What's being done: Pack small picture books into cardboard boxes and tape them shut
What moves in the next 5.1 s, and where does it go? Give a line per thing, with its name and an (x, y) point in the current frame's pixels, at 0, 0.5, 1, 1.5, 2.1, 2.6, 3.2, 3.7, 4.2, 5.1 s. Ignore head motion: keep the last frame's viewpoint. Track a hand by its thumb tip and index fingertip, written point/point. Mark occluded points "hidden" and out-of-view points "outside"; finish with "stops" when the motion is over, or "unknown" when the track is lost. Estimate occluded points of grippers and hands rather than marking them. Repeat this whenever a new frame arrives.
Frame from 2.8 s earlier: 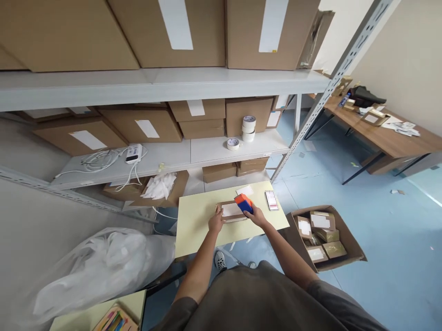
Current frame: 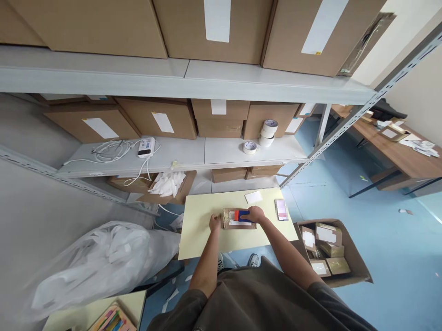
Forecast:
small cardboard box with white labels: (238, 220) (246, 220) (251, 219) (237, 215) (228, 218) (253, 219) (244, 214) (226, 216) (245, 217) hidden
orange and blue tape dispenser: (242, 216) (246, 216) (282, 222) (253, 214) (229, 211) (255, 215) (273, 220) (231, 214) (249, 215) (259, 216)
left hand: (224, 212)/(223, 214) (234, 213)/(233, 213) (237, 212)/(237, 213) (220, 211)/(219, 210) (218, 207)/(223, 209) (243, 207)/(243, 209) (232, 205)/(235, 209) (214, 210)/(213, 209) (235, 210)/(232, 208) unknown
right hand: (240, 218)/(247, 216) (246, 220)/(251, 214) (282, 224)/(289, 222) (251, 216)/(260, 216) (226, 214)/(235, 207) (254, 217)/(263, 214) (273, 220)/(281, 221) (227, 217)/(235, 212) (247, 220)/(255, 214) (258, 216)/(266, 218)

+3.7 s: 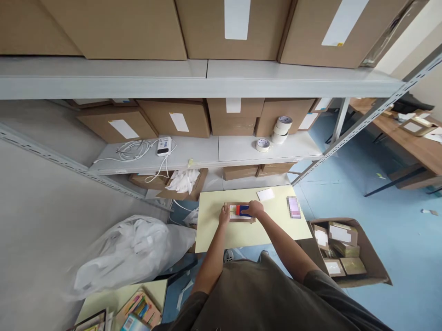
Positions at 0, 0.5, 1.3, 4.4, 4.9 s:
small cardboard box with white labels: (239, 212) (256, 214) hidden (246, 204) (245, 203)
orange and blue tape dispenser: (244, 211) (263, 212) (274, 212) (284, 220) (284, 220)
left hand: (228, 206)/(227, 205) (247, 207)/(244, 204) unknown
right hand: (241, 213)/(249, 209) (261, 217)/(268, 211) (272, 213)/(280, 215) (249, 215)/(249, 214) (270, 202)/(271, 197)

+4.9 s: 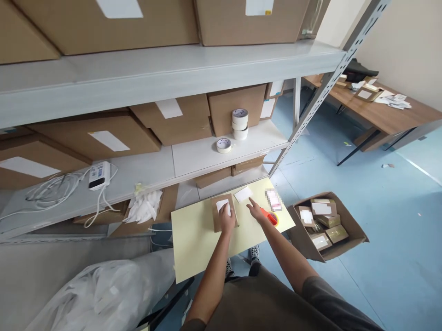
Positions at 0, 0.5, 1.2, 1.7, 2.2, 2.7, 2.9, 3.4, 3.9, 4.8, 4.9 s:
white adhesive label: hidden hidden (249, 193) (254, 193) (263, 193) (232, 201) (229, 199) (236, 199) (250, 211) (239, 212) (216, 210)
stack of white labels: (243, 194) (244, 192) (253, 192) (260, 192) (264, 188) (253, 192) (248, 193) stops
left hand: (231, 209)/(228, 202) (243, 196)/(237, 192) (250, 197)/(248, 192) (255, 191)/(250, 191) (264, 186)/(259, 185) (240, 207)/(235, 205) (234, 205)/(232, 201) (241, 204)/(237, 200) (254, 207)/(251, 205) (232, 211)/(232, 211) (209, 213)/(211, 214)
right hand: (248, 206)/(249, 198) (246, 203)/(246, 193) (255, 190)/(258, 192) (268, 185)/(270, 190) (272, 187)/(272, 188) (246, 197)/(242, 195) (248, 204)/(246, 207) (254, 203)/(252, 206) (256, 206)/(254, 209) (254, 210)/(258, 212) (254, 206)/(258, 208)

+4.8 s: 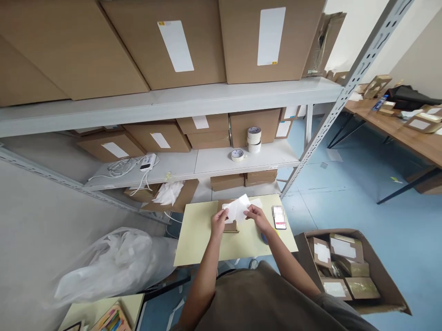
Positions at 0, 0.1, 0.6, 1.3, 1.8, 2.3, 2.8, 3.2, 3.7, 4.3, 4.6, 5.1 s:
small cardboard box with white labels: (230, 223) (230, 223) (230, 223) (230, 223) (230, 223) (230, 223) (230, 223) (228, 214) (226, 216) (220, 211) (240, 206) (298, 232)
white adhesive label: (233, 211) (216, 205) (174, 208) (129, 227) (188, 211) (219, 215) (223, 219) (223, 219) (219, 215) hidden hidden hidden
white label backing paper: (241, 205) (237, 206) (194, 206) (157, 196) hidden hidden hidden hidden hidden hidden hidden hidden
left hand: (227, 209)/(229, 210) (209, 205)/(212, 208) (167, 215)/(173, 216) (127, 232)/(135, 232) (192, 224)/(192, 220) (213, 221)/(211, 222) (216, 225)/(215, 225) (216, 226)/(214, 226) (216, 227)/(216, 215) (207, 223)/(206, 211) (225, 218)/(225, 204) (298, 234)/(297, 223)
right hand: (245, 212)/(249, 215) (246, 208)/(251, 212) (200, 208)/(205, 208) (166, 195)/(171, 198) (188, 216)/(191, 221) (220, 221)/(222, 220) (226, 227)/(229, 219) (226, 228)/(230, 220) (234, 230)/(238, 225) (215, 222)/(217, 223) (236, 219)/(237, 221) (309, 251)/(307, 248)

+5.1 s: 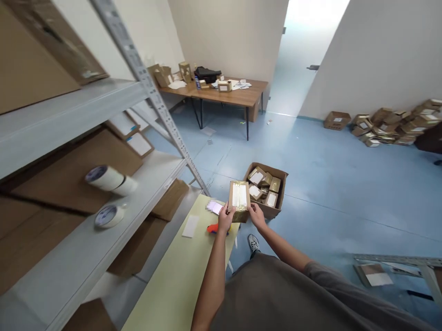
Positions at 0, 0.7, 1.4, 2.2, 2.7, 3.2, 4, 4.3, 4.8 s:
small cardboard box with white labels: (239, 200) (282, 182) stops
orange and blue tape dispenser: (213, 229) (213, 229) (213, 229) (213, 229) (223, 229) (223, 228) (200, 257) (174, 292) (130, 310)
right hand: (249, 206)/(247, 205) (293, 174)/(296, 175) (252, 174)/(250, 170) (186, 253)/(182, 241) (227, 237)/(221, 232) (227, 238)/(226, 231) (210, 251)/(207, 253) (191, 281)/(187, 279) (154, 301)/(141, 299)

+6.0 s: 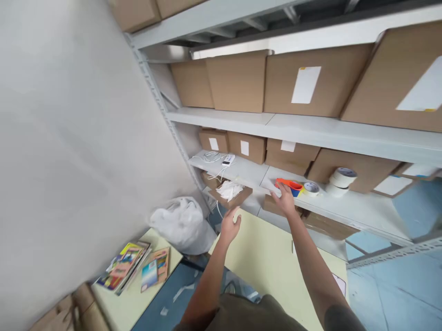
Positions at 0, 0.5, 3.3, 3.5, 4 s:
small pink picture book: (124, 265) (124, 265) (79, 288) (77, 280) (165, 253)
left hand: (239, 216)/(240, 207) (204, 256)/(205, 245) (112, 281)/(115, 281) (107, 276)/(113, 274) (175, 254)/(181, 244)
right hand: (271, 192)/(275, 182) (233, 243)/(232, 236) (127, 273)/(131, 264) (126, 269)/(132, 261) (191, 251)/(194, 243)

